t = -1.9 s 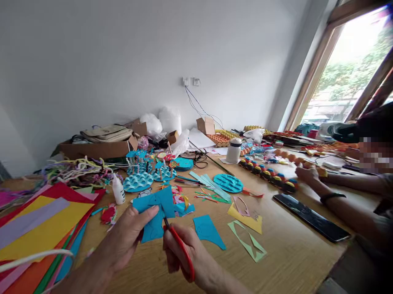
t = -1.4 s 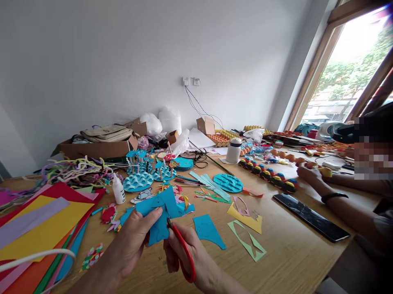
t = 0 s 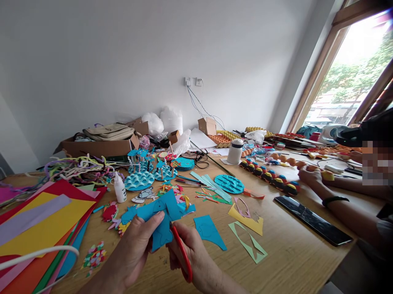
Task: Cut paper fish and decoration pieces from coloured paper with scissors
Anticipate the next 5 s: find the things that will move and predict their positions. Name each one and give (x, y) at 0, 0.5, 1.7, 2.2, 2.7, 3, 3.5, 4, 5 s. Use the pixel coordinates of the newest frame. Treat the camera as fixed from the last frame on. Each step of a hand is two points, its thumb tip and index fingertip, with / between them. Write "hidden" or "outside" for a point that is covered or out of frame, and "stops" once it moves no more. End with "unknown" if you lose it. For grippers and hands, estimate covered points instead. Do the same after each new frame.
red-handled scissors: (179, 244) (179, 244) (180, 244) (179, 242) (184, 241) (179, 239) (177, 236) (178, 237) (179, 240)
blue paper with drawn fish outline: (160, 216) (160, 219) (158, 223) (157, 223) (154, 219) (153, 222) (154, 225) (154, 228) (153, 233)
left hand: (169, 211)/(167, 221) (168, 212)/(166, 221) (166, 213)/(169, 220) (165, 211)/(166, 220) (162, 206)/(166, 205) (160, 209)/(163, 217) (164, 208)/(174, 206) (164, 211)/(173, 209) (165, 215)/(174, 211)
right hand: (166, 228)/(169, 247) (167, 228)/(170, 248) (165, 228)/(171, 252) (165, 228)/(168, 250) (172, 237)/(179, 258) (166, 231)/(172, 252) (163, 225)/(168, 248) (164, 224)/(169, 246) (167, 230)/(169, 251)

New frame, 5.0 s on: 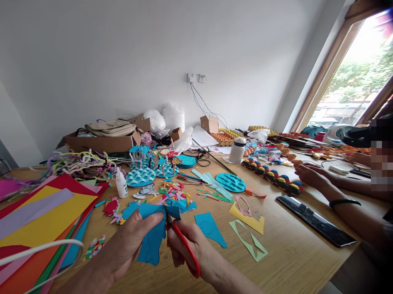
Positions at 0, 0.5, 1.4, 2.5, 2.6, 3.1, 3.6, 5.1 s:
red-handled scissors: (180, 237) (182, 238) (184, 247) (186, 253) (186, 252) (187, 250) (186, 255) (189, 196)
blue paper with drawn fish outline: (154, 229) (152, 232) (146, 240) (142, 245) (142, 245) (144, 245) (140, 248) (169, 193)
left hand: (166, 211)/(176, 208) (165, 214)/(169, 217) (163, 225)/(165, 231) (161, 234)/(163, 233) (161, 235)/(164, 233) (162, 235)/(165, 232) (159, 243)/(160, 246) (173, 198)/(169, 204)
right hand: (168, 226)/(170, 247) (169, 227)/(173, 249) (171, 245)/(178, 262) (173, 251)/(181, 271) (173, 253)/(181, 272) (174, 252)/(181, 272) (174, 259)/(190, 272) (178, 195)/(182, 195)

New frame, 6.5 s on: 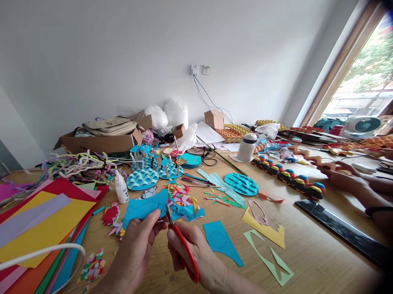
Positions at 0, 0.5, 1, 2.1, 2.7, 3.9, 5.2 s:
left hand: (161, 209)/(161, 219) (163, 209)/(160, 224) (164, 209)/(164, 218) (163, 208)/(169, 208) (161, 209)/(167, 213) (160, 209)/(167, 212) (158, 211)/(163, 212)

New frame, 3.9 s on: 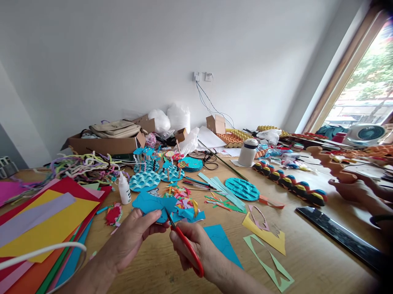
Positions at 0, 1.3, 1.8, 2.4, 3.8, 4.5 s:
blue paper with drawn fish outline: (155, 205) (155, 208) (155, 209) (156, 211) (159, 215) (159, 215)
left hand: (163, 209)/(169, 211) (161, 211)/(165, 212) (158, 209)/(160, 216) (160, 209)/(162, 216) (165, 210)/(165, 221) (167, 211)/(166, 221)
right hand: (170, 230)/(176, 249) (167, 234)/(173, 250) (167, 234)/(172, 251) (164, 235)/(173, 250) (166, 241)/(166, 249) (169, 231)/(171, 250)

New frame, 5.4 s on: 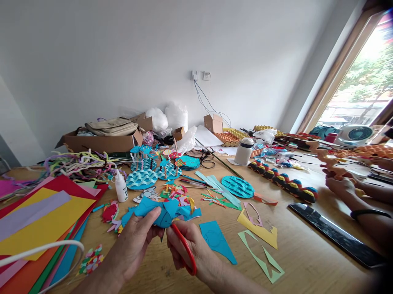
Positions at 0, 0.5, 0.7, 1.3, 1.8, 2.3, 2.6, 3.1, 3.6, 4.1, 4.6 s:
red-handled scissors: (180, 237) (180, 236) (180, 235) (180, 236) (179, 237) (176, 237) (175, 240) (173, 243) (201, 228) (187, 225) (170, 224)
blue paper with drawn fish outline: (156, 211) (156, 212) (155, 212) (153, 214) (151, 215) (150, 216) (150, 217) (150, 219) (159, 227) (157, 237) (152, 254)
jagged blue paper offcut: hidden hidden hidden hidden hidden hidden hidden (174, 214) (181, 224) (175, 229) (171, 226)
left hand: (165, 208)/(164, 217) (163, 207)/(163, 218) (161, 207)/(160, 219) (160, 209)/(162, 220) (159, 211)/(157, 222) (158, 211)/(158, 220) (159, 214)/(157, 222) (159, 216)/(156, 224) (168, 226)/(163, 231) (167, 239)/(161, 243) (159, 252)/(154, 258)
right hand: (166, 225)/(168, 245) (163, 227)/(168, 246) (164, 229)/(172, 245) (165, 228)/(171, 247) (164, 229)/(170, 248) (162, 233)/(168, 249) (161, 232)/(168, 251) (158, 232)/(166, 255) (187, 231)/(192, 229) (187, 235)/(186, 225) (177, 239)/(175, 225)

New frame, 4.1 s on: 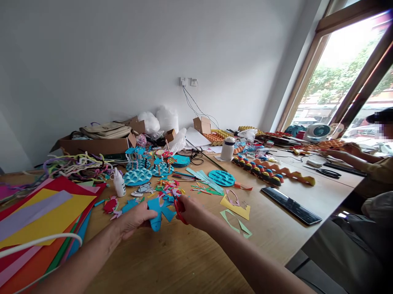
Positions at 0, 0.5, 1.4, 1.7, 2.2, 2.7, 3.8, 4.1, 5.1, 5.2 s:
red-handled scissors: (179, 207) (165, 209) (175, 189) (171, 193) (181, 187) (179, 192) (171, 212) stops
blue paper with drawn fish outline: (155, 213) (151, 227) (154, 214) (159, 206) (165, 192) (159, 194) (148, 186) (150, 187) stops
jagged blue paper offcut: (169, 212) (166, 211) (171, 199) hidden hidden hidden hidden hidden hidden hidden
left hand: (163, 214)/(159, 217) (157, 225)/(153, 231) (158, 212)/(156, 216) (164, 209)/(164, 201) (145, 187)/(153, 194) (154, 194)/(153, 197) (149, 187)/(148, 191) (150, 189)/(151, 192) stops
right hand: (179, 215)/(178, 208) (171, 220)/(169, 210) (171, 194)/(174, 191) (163, 203)/(168, 196) (171, 189)/(175, 188) (169, 193)/(174, 191) (160, 211)/(168, 222) stops

